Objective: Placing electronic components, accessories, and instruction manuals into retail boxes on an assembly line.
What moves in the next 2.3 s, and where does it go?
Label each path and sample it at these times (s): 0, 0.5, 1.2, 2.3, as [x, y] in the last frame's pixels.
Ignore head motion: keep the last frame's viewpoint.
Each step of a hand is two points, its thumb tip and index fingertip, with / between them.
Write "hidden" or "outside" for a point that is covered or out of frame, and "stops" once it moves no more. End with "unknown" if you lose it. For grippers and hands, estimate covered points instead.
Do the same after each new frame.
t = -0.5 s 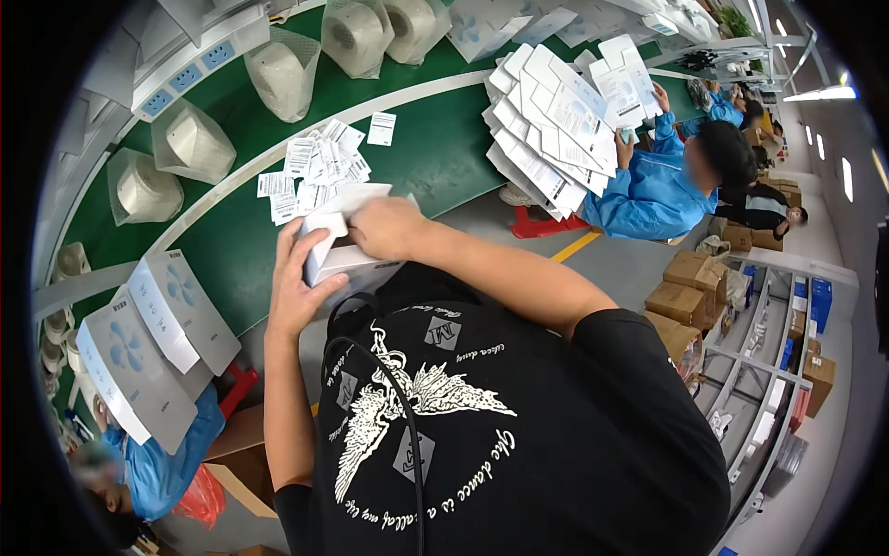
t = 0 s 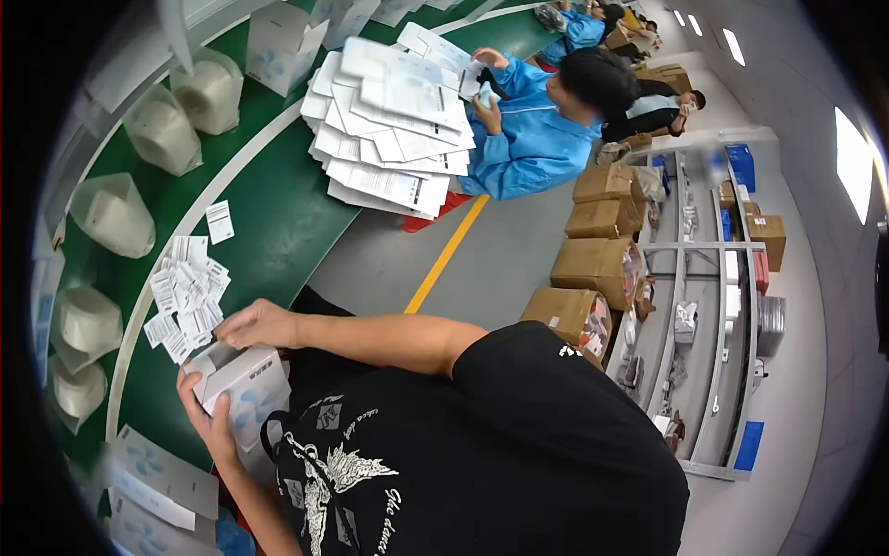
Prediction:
white retail box with blue fan print: [243, 389] [251, 381] [261, 342] [232, 357]
small white printed card: [219, 221] [219, 221] [226, 219] [243, 333]
left hand: [224, 396]/[199, 373] [232, 392]/[193, 377] [247, 373]/[266, 350] [180, 249]/[182, 256]
right hand: [236, 346]/[228, 337] [236, 288]/[233, 272] [228, 225]/[236, 210] [245, 315]/[240, 297]

